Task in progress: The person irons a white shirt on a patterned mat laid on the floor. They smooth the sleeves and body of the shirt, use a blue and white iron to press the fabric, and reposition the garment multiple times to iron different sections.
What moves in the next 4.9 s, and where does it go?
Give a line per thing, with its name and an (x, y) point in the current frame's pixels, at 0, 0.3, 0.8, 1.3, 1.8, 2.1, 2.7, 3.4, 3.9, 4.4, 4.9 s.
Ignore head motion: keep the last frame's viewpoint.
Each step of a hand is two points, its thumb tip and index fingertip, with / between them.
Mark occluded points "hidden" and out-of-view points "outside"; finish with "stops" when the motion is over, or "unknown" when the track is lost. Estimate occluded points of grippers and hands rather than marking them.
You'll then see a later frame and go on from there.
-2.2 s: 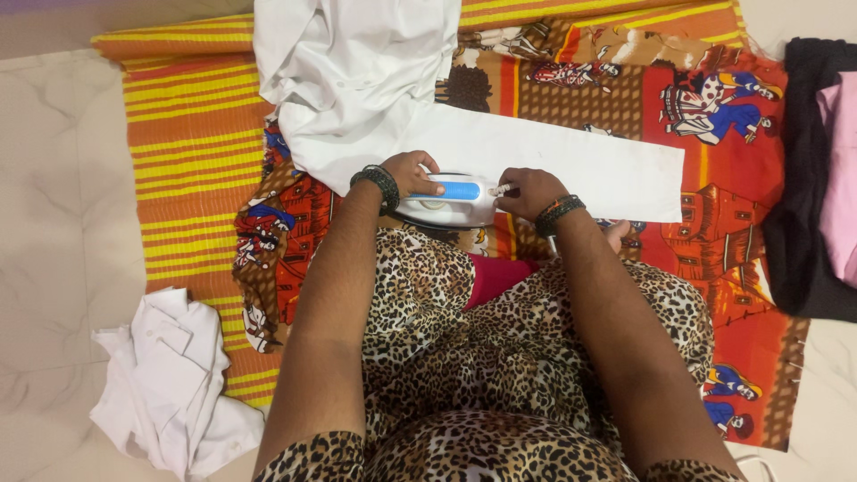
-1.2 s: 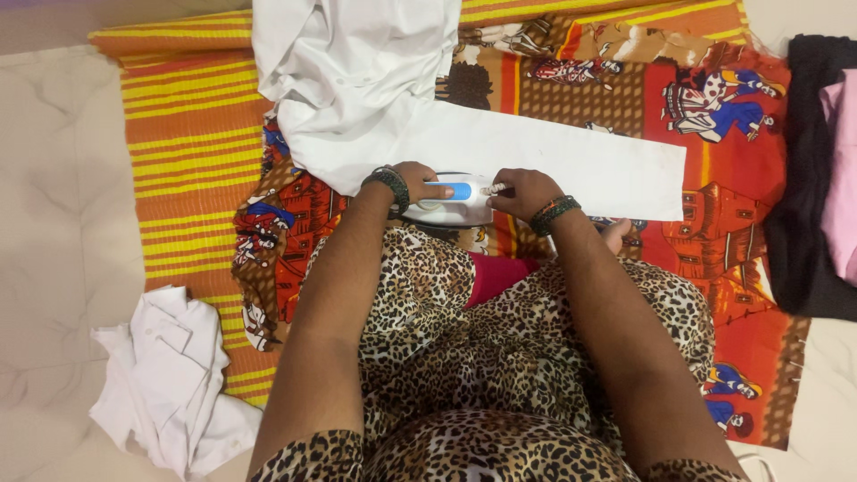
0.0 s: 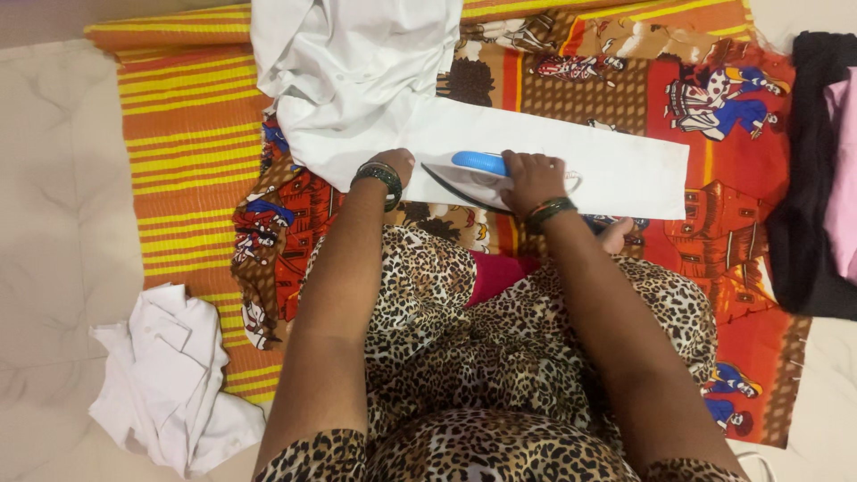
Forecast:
blue and white iron: (482, 179) (462, 187) (504, 156) (475, 162) (485, 150) (523, 152) (613, 155) (691, 170) (674, 158) (534, 167) (572, 159)
left hand: (410, 159)/(410, 162) (411, 169)/(413, 166) (418, 170)/(414, 162) (420, 173)/(413, 165) (423, 188)/(412, 180) stops
right hand: (505, 186)/(506, 159) (481, 191)/(482, 163) (509, 163)/(529, 140) (487, 169)/(499, 137) (496, 158)/(513, 132) (533, 163)/(546, 133) (623, 170)/(644, 138) (694, 182)/(725, 176) (676, 164)/(704, 148) (551, 178)/(554, 142) (588, 173)/(602, 142)

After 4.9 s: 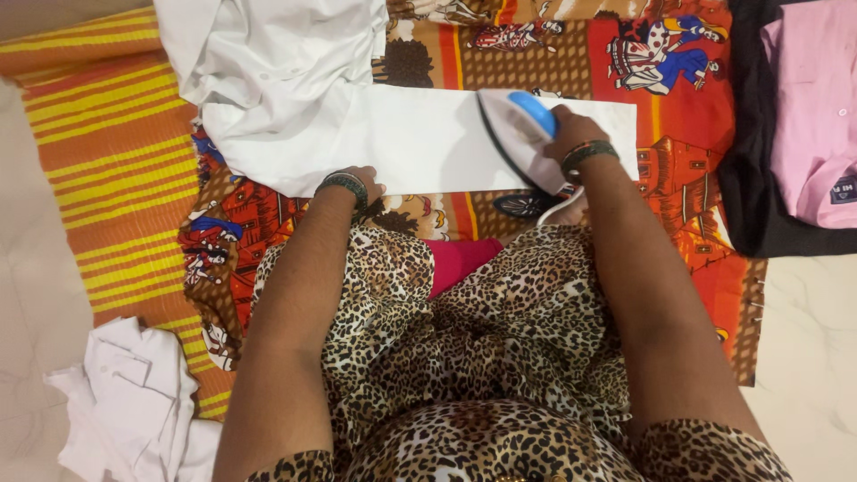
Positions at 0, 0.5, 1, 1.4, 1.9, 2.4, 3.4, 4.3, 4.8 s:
blue and white iron: (526, 139) (560, 125) (494, 153) (571, 129) (639, 138) (703, 164) (702, 190) stops
white long-sleeved shirt: (305, 88) (305, 88) (305, 88) (305, 88) (305, 88) (305, 88) (304, 88) (342, 83) (463, 90)
right hand: (544, 152)/(554, 120) (565, 136)/(584, 107) (518, 165)/(520, 129) (580, 147)/(600, 115) (647, 149)/(673, 139) (712, 178)/(744, 177) (531, 134)/(553, 77) (510, 131)/(506, 115) (670, 95)/(656, 78)

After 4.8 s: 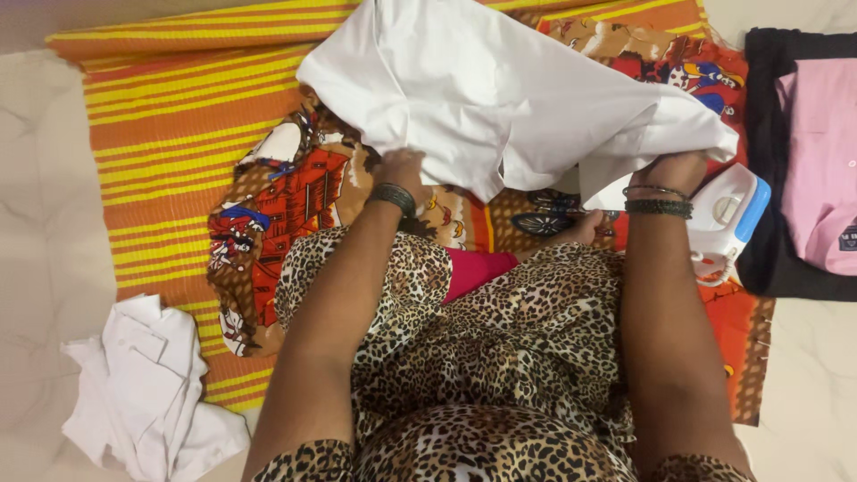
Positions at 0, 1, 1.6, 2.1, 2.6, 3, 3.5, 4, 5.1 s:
white long-sleeved shirt: (502, 107) (583, 202) (562, 62) outside (490, 129) (491, 115) (481, 92) (480, 92) (485, 86)
left hand: (431, 193)/(422, 154) (426, 172)/(436, 173) outside outside (309, 193)/(312, 188) (323, 139)/(318, 140) (394, 161)/(380, 146) (378, 157)/(360, 130) (348, 144)/(331, 113)
right hand: (697, 129)/(685, 112) (702, 217)/(688, 196) (765, 167)/(756, 151) (777, 195)/(758, 180) (752, 234)/(722, 224) (723, 181)/(719, 169) (549, 171)/(560, 137) (552, 180)/(565, 134) (546, 179)/(548, 156)

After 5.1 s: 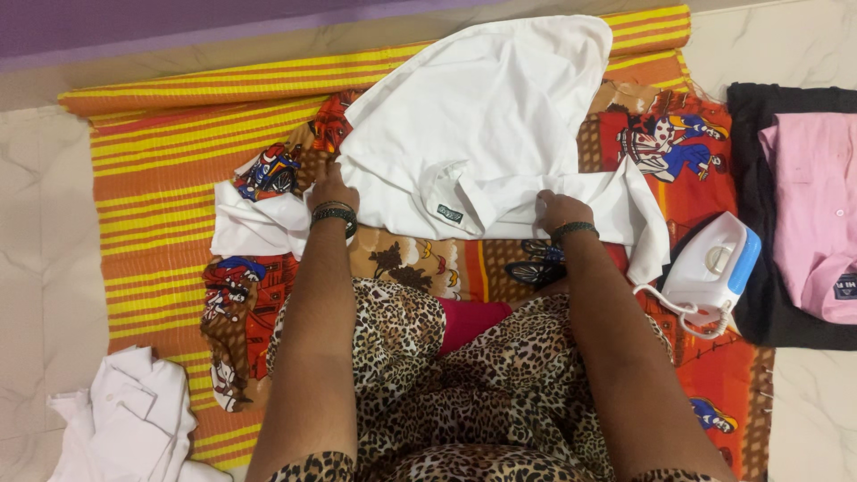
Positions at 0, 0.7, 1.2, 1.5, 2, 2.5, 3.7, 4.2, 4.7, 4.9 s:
white long-sleeved shirt: (479, 137) (479, 136) (478, 138) (477, 137) (475, 128) (477, 152) (508, 251) (527, 117) outside (527, 63)
left hand: (351, 190)/(335, 162) (365, 176)/(352, 168) (346, 162)/(340, 158) (347, 161)/(342, 157) (343, 157)/(338, 153) (335, 209)/(338, 197) (268, 287)/(268, 259) (346, 20)/outside outside (309, 115)/(336, 88)
right hand: (541, 220)/(542, 199) (535, 208)/(536, 201) (527, 212)/(527, 194) (520, 210)/(520, 201) (563, 156)/(566, 152) (579, 263)/(583, 242) (749, 371)/(747, 344) (755, 53)/(772, 46) outside (771, 149)/(780, 130)

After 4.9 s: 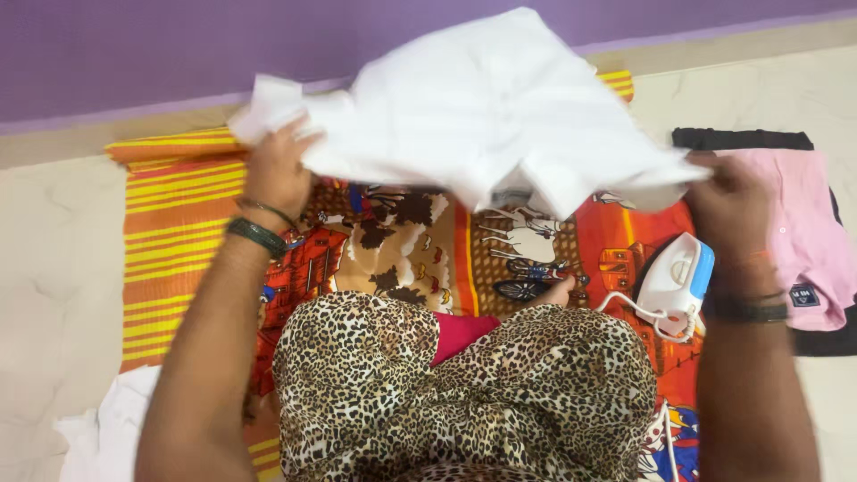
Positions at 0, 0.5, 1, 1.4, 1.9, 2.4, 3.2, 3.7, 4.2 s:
white long-sleeved shirt: (479, 118) (469, 187) (467, 188) (465, 190) (467, 195) (467, 191) (470, 190) (473, 175) (473, 179)
left hand: (299, 164)/(323, 142) (363, 264)/(359, 253) (420, 261)/(416, 241) (364, 228)/(352, 217) (373, 223)/(367, 215) (391, 223)/(382, 199) (385, 218)/(373, 213) (390, 204)/(366, 173) (414, 270)/(410, 253)
right hand: (686, 179)/(691, 164) (564, 276)/(568, 252) (522, 270)/(528, 247) (545, 229)/(564, 210) (540, 224)/(552, 213) (521, 222)/(536, 189) (541, 218)/(563, 201) (547, 193)/(577, 167) (535, 265)/(542, 261)

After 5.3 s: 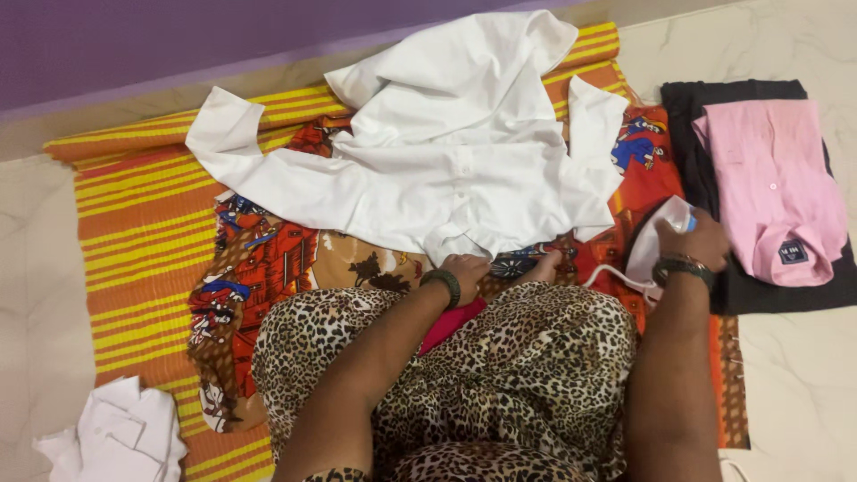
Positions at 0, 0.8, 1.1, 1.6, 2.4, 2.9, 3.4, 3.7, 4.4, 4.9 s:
blue and white iron: (664, 241) (674, 241) (620, 193) (523, 219) (526, 230) (527, 221) (525, 226) (555, 202) (530, 235) (532, 219)
right hand: (652, 224)/(688, 214) (673, 240)/(711, 233) (629, 217)/(651, 180) (542, 215)/(540, 192) (549, 229)/(543, 206) (543, 228)/(541, 194) (542, 228)/(539, 199) (560, 201)/(580, 186) (553, 239)/(547, 211) (545, 227)/(548, 191)

